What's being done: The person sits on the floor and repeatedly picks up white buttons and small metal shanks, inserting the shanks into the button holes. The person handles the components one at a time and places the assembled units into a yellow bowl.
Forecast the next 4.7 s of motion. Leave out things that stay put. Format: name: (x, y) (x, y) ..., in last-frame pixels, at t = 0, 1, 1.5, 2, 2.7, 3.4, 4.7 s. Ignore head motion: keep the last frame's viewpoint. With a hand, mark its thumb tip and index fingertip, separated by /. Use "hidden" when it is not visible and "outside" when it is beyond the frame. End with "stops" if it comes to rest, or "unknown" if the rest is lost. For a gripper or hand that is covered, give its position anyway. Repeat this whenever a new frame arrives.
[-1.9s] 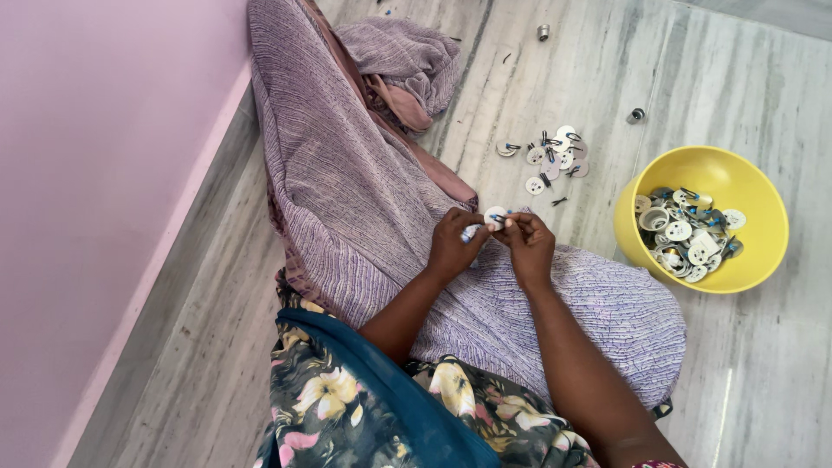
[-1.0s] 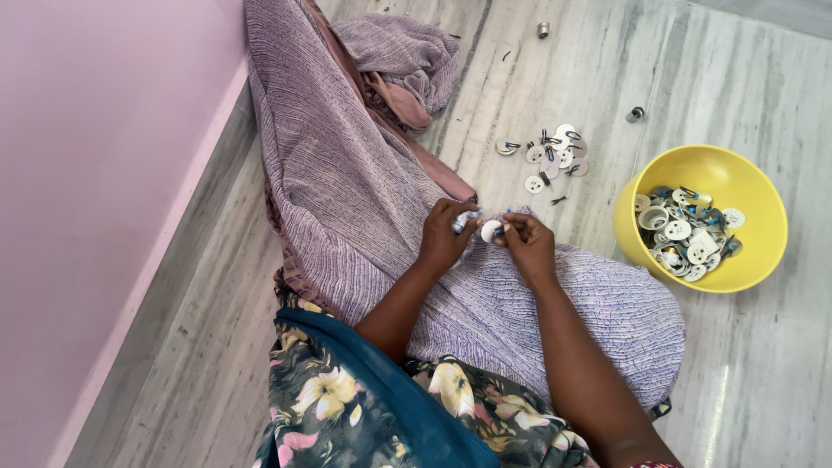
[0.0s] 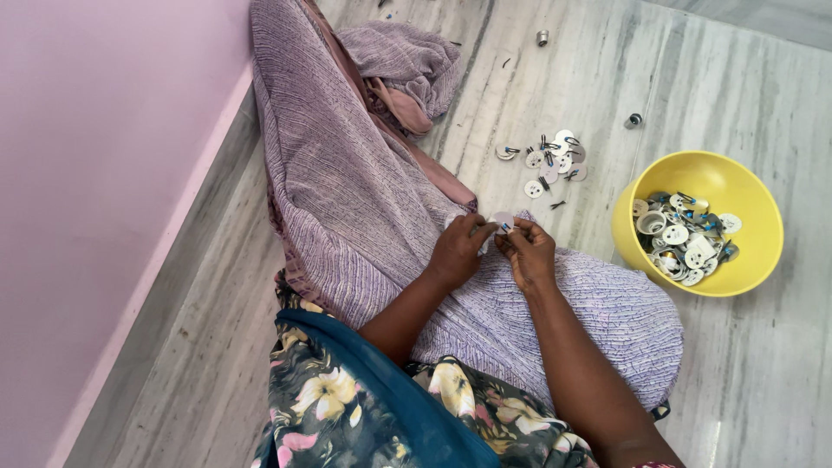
white button with grey back and blue shank: (502, 222) (498, 227) (498, 225) (497, 225) (490, 228) (488, 232) (494, 246)
right hand: (511, 230)/(512, 221) (498, 235)/(499, 222) (497, 234)/(499, 221) (499, 234)/(499, 221) (495, 237)/(496, 224) (490, 246)/(495, 234) (497, 256)/(500, 244)

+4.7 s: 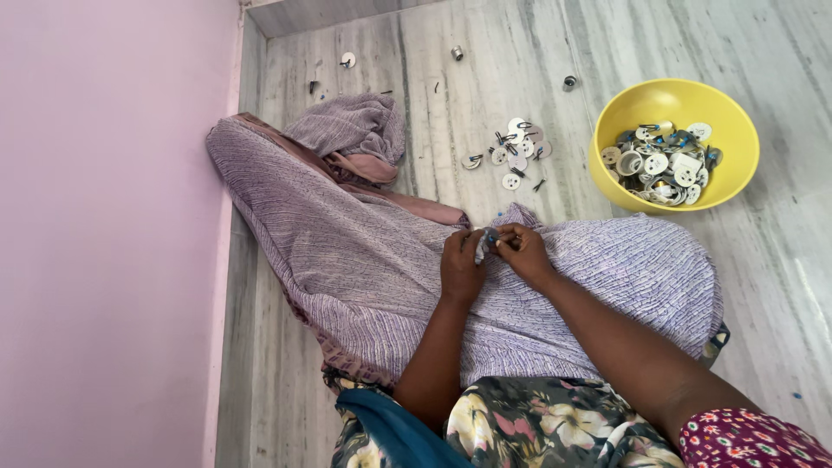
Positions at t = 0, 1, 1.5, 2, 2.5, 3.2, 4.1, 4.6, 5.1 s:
white button with grey back and blue shank: (490, 237) (491, 240) (488, 237) (486, 237) (486, 236) (484, 233) (484, 230) (485, 237) (478, 223)
right hand: (499, 243)/(496, 231) (497, 245)/(495, 232) (497, 244)/(495, 231) (496, 244)/(494, 231) (495, 244)/(494, 231) (493, 242)/(492, 230) (494, 239)/(494, 227) (492, 245)/(489, 232) (485, 229)/(484, 218)

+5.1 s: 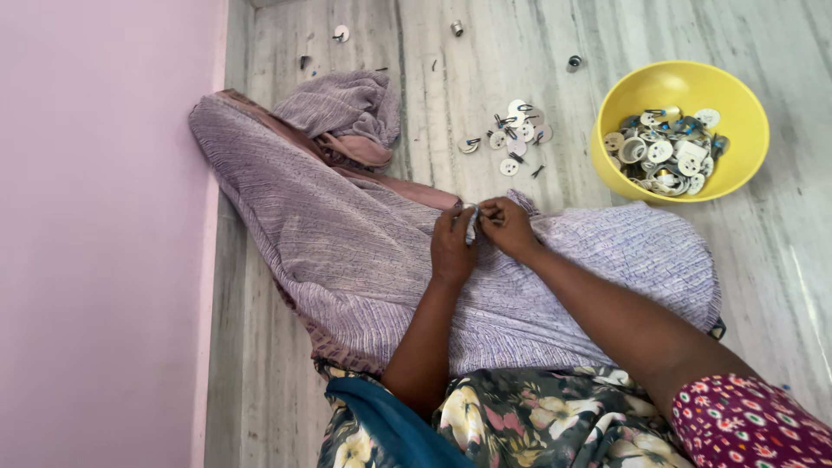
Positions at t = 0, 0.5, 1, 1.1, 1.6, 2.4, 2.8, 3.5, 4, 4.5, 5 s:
small blue and white cloth: (471, 229) (466, 213) (463, 209) (465, 210) (462, 208) (455, 211) (459, 211) (454, 210) (451, 212) (460, 220) (474, 240)
white button with grey back and blue shank: (474, 212) (466, 194) (467, 190) (468, 189) (469, 183) (466, 190) (466, 186) (464, 190) (461, 194) (463, 198) (477, 215)
left hand: (469, 237)/(472, 206) (466, 221)/(468, 192) (466, 212)/(462, 188) (469, 211)/(465, 190) (464, 216)/(461, 186) (456, 217)/(452, 187) (458, 220)/(457, 188) (455, 218)/(451, 187) (452, 218)/(448, 186) (456, 230)/(457, 195) (467, 249)/(473, 215)
right hand: (481, 218)/(481, 206) (475, 200)/(473, 190) (479, 201)/(478, 189) (480, 200)/(477, 189) (482, 194)/(481, 183) (477, 200)/(475, 189) (477, 197)/(475, 185) (472, 199)/(471, 187) (472, 201)/(470, 191) (473, 207)/(470, 195) (485, 224)/(485, 214)

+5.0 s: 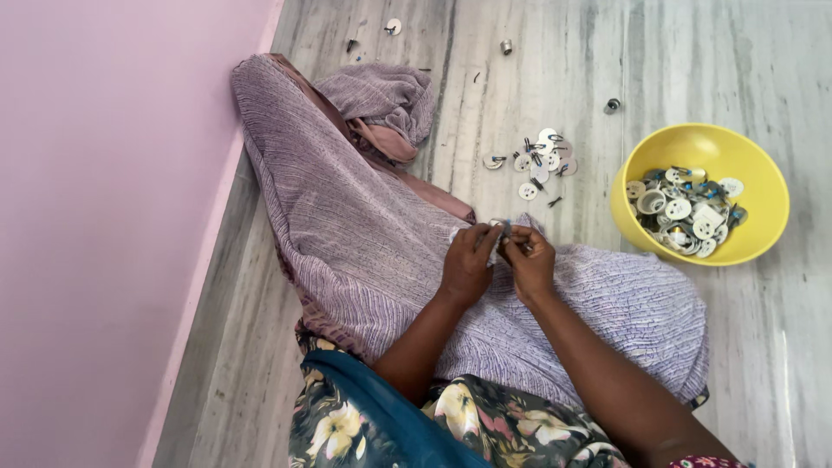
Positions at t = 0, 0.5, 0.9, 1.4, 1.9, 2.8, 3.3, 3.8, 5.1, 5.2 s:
small blue and white cloth: (494, 251) (496, 256) (484, 247) (474, 240) (483, 245) (495, 253) (495, 254) (494, 255) (479, 241) (481, 241)
left hand: (484, 258)/(500, 226) (485, 263)/(501, 234) (488, 254)/(491, 225) (485, 241)/(484, 223) (490, 246)/(490, 227) (487, 261)/(500, 233) (487, 261)/(502, 233) (487, 261)/(500, 233) (489, 242)/(488, 222) (492, 243)/(491, 221)

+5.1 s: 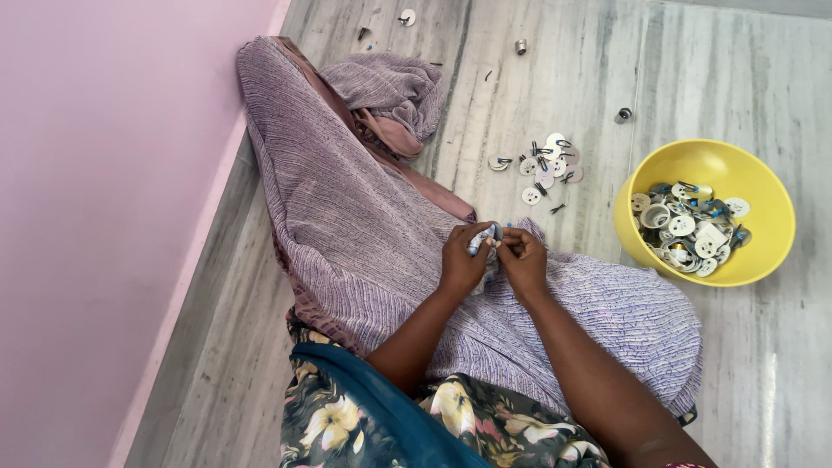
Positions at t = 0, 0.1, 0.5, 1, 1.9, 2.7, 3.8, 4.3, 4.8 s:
small blue and white cloth: (478, 241) (480, 241) (481, 244) (489, 250) (494, 253) (472, 247) (471, 253) (469, 251) (485, 249)
white button with grey back and blue shank: (495, 233) (496, 232) (494, 233) (495, 229) (498, 227) (562, 206) hidden hidden hidden
white button with holes: (532, 195) (532, 195) (532, 195) (532, 195) (532, 195) (532, 195) (546, 188) (546, 184) (493, 231)
left hand: (488, 242)/(488, 222) (491, 243)/(492, 222) (488, 246)/(490, 224) (486, 257)/(495, 229) (485, 260)/(501, 232) (473, 238)/(470, 220) (472, 244)/(470, 227) (470, 242)/(471, 227) (491, 253)/(490, 229)
right hand: (496, 243)/(499, 233) (496, 243)/(500, 232) (496, 244)/(499, 232) (499, 244)/(502, 232) (502, 241)/(504, 230) (563, 221)/(570, 212) (528, 218)/(524, 211) (553, 206)/(545, 194) (501, 235)/(498, 225)

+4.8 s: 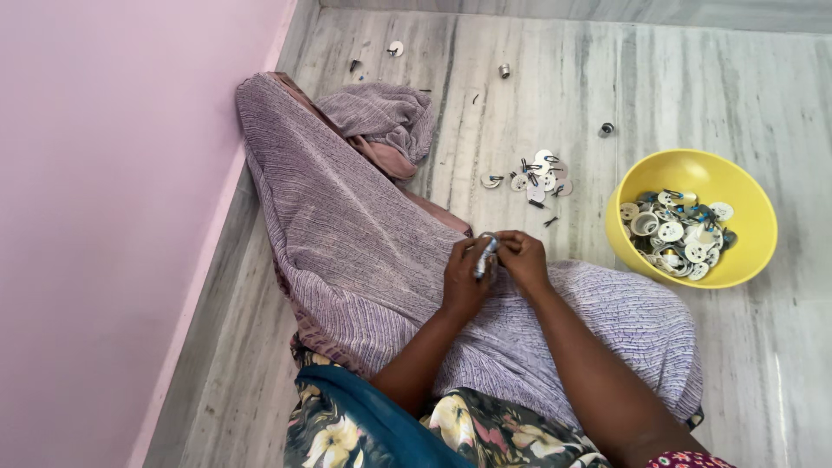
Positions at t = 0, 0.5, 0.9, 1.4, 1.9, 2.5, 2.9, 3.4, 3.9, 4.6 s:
white button with holes: (491, 241) (505, 252) (503, 252) (500, 251) stops
left hand: (491, 262)/(488, 239) (493, 261)/(492, 237) (490, 275)/(499, 244) (486, 270)/(495, 241) (484, 274)/(491, 243) (480, 274)/(484, 241) (485, 274)/(492, 241) (485, 276)/(494, 243) (489, 280)/(501, 246) (482, 274)/(488, 241)
right hand: (499, 245)/(496, 235) (510, 260)/(513, 248) (504, 258)/(505, 247) stops

